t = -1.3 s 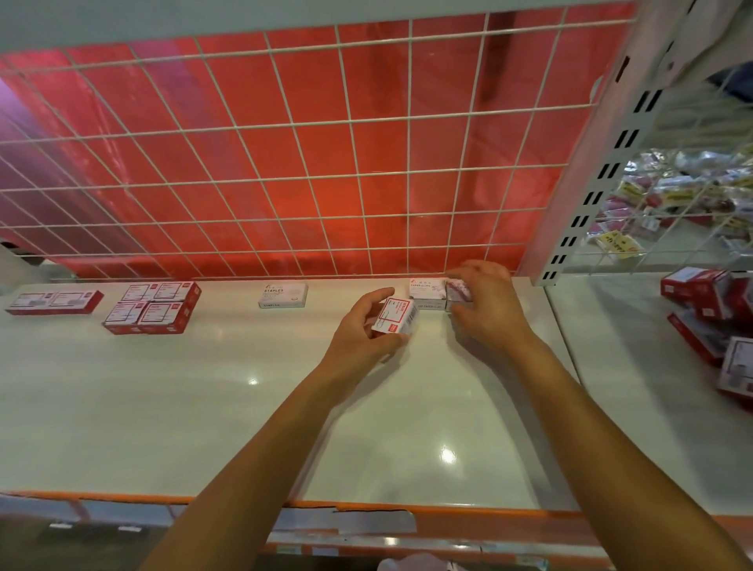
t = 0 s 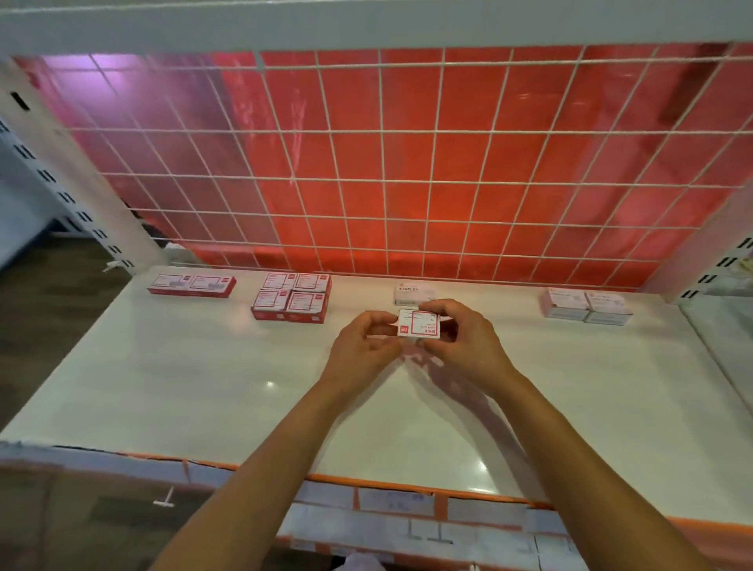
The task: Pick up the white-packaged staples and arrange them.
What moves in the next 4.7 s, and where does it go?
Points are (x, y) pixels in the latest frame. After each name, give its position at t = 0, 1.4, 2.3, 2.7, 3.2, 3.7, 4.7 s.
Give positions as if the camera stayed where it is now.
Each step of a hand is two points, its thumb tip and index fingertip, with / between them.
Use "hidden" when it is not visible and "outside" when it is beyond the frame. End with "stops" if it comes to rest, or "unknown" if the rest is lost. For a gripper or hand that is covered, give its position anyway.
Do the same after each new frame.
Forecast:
red and white staple box: (419, 324) (316, 321) (259, 333) (260, 327) (260, 325) (271, 326) (271, 326)
left hand: (407, 341)/(396, 318) (303, 323)/(299, 328) (262, 344)/(251, 314) (260, 337)/(253, 307) (262, 333)/(256, 301) (275, 332)/(263, 298) (678, 411)/(693, 368)
right hand: (416, 342)/(420, 304) (298, 331)/(323, 309) (311, 344)/(305, 330) (307, 341)/(306, 323) (274, 343)/(270, 318) (296, 336)/(302, 315) (690, 416)/(699, 389)

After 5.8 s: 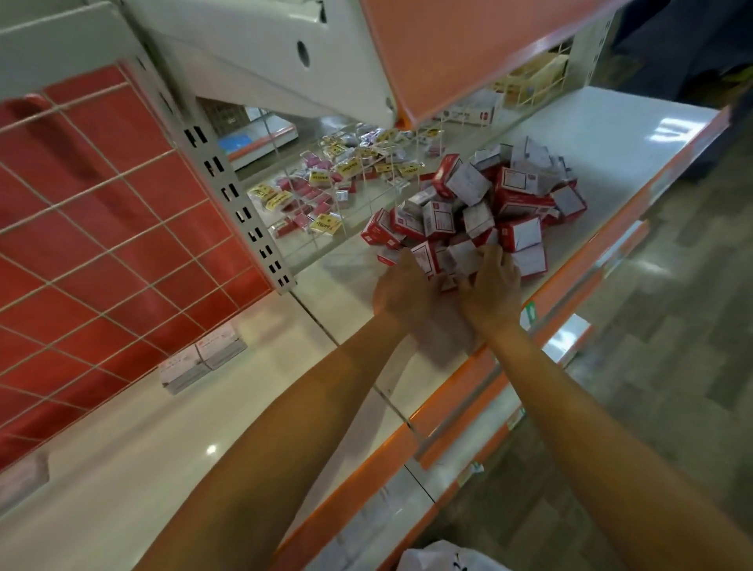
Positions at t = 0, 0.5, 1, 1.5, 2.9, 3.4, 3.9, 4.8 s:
red and white staple box: hidden (428, 283) (308, 357) (167, 444) outside outside stops
flat red and white staple box: (425, 259) (385, 291) (243, 383) (92, 498) outside outside outside outside
left hand: (440, 270)/(410, 260) (392, 311)/(381, 289) (268, 385)/(256, 354) (140, 484)/(137, 453) outside outside outside outside
right hand: (462, 267)/(490, 243) (440, 278)/(439, 283) (315, 323)/(308, 343) (155, 477)/(163, 434) outside outside outside outside

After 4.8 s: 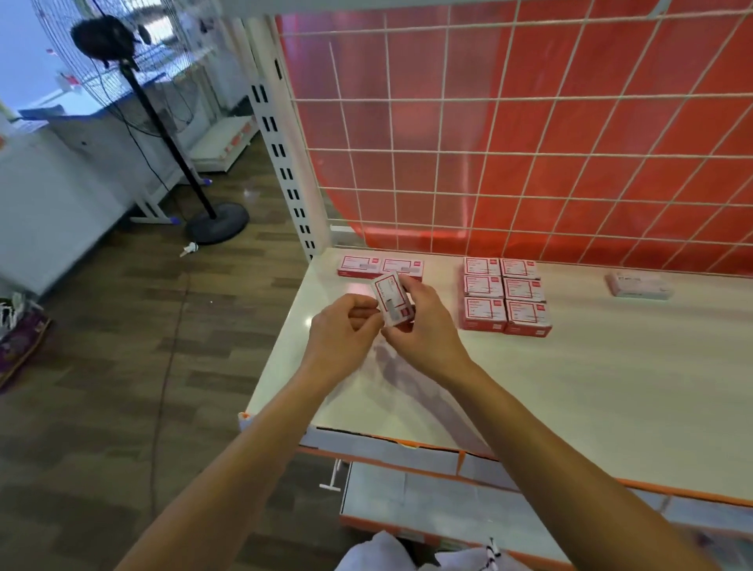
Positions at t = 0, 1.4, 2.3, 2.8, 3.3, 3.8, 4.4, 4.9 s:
flat red and white staple box: (393, 299) (355, 284) (355, 281) (355, 280) (359, 284) stops
left hand: (381, 313)/(375, 301) (361, 294)/(352, 250) (348, 293)/(351, 263) (361, 297)/(357, 243) (368, 297)/(362, 254) (368, 299)/(362, 257) (358, 292)/(353, 274) (359, 299)/(356, 260)
right hand: (377, 321)/(394, 271) (392, 279)/(395, 251) (380, 273)/(387, 250) (388, 272)/(391, 252) (381, 276)/(389, 257) stops

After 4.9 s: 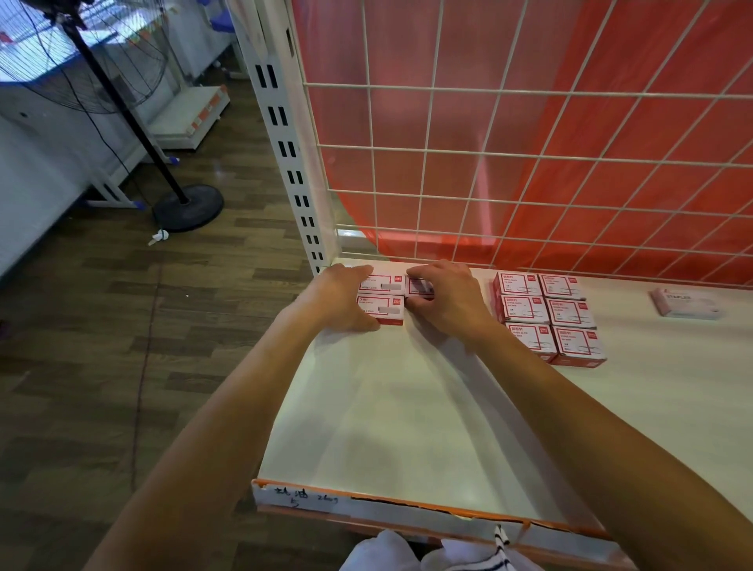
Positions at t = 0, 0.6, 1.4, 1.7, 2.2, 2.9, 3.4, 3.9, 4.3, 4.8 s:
left hand: (381, 323)/(373, 274) (382, 324)/(377, 271) (426, 293)/(410, 253) (527, 312)/(526, 270) outside outside outside outside outside outside
right hand: (401, 293)/(407, 268) (396, 297)/(406, 273) (465, 286)/(464, 256) (553, 314)/(546, 284) outside outside outside outside outside outside

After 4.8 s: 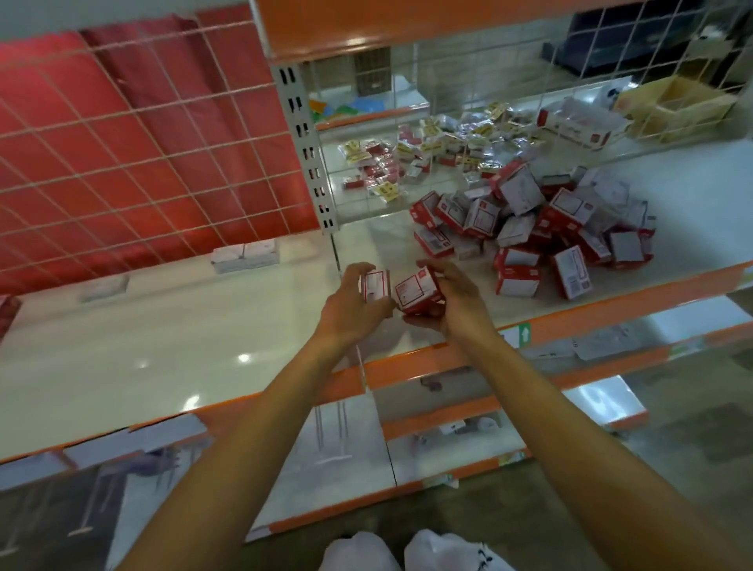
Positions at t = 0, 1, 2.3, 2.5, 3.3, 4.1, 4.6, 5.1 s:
flat red and white staple box: (375, 286) (87, 371) outside outside outside outside outside outside
red and white staple box: (418, 291) (147, 342) outside outside outside outside stops
left hand: (391, 298)/(373, 266) (86, 386)/(85, 363) outside outside outside outside outside outside
right hand: (435, 275)/(418, 265) (125, 364)/(150, 323) outside outside outside outside outside outside

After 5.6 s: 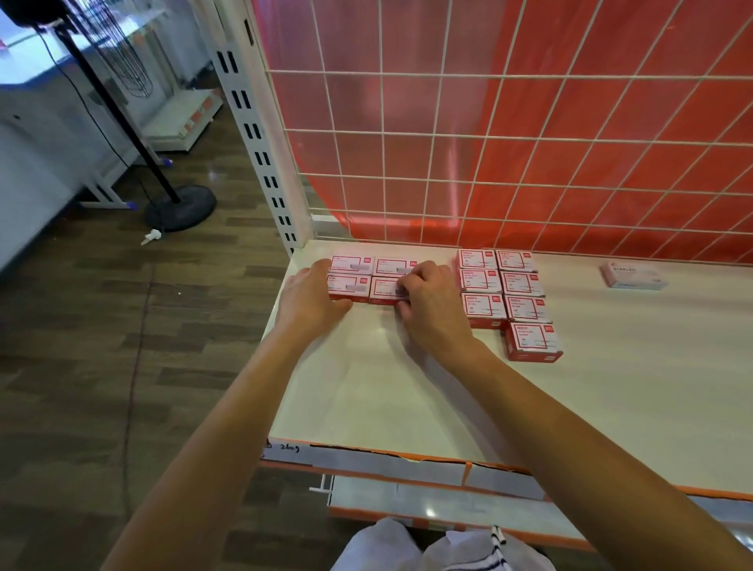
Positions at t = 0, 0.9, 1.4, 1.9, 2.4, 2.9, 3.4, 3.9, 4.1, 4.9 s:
left hand: (350, 297)/(338, 265) (349, 287)/(337, 271) (401, 288)/(387, 253) (626, 345)/(628, 296) outside outside outside outside outside outside
right hand: (396, 292)/(401, 278) (394, 294)/(401, 269) (432, 283)/(436, 258) (654, 356)/(658, 314) outside outside outside outside outside outside

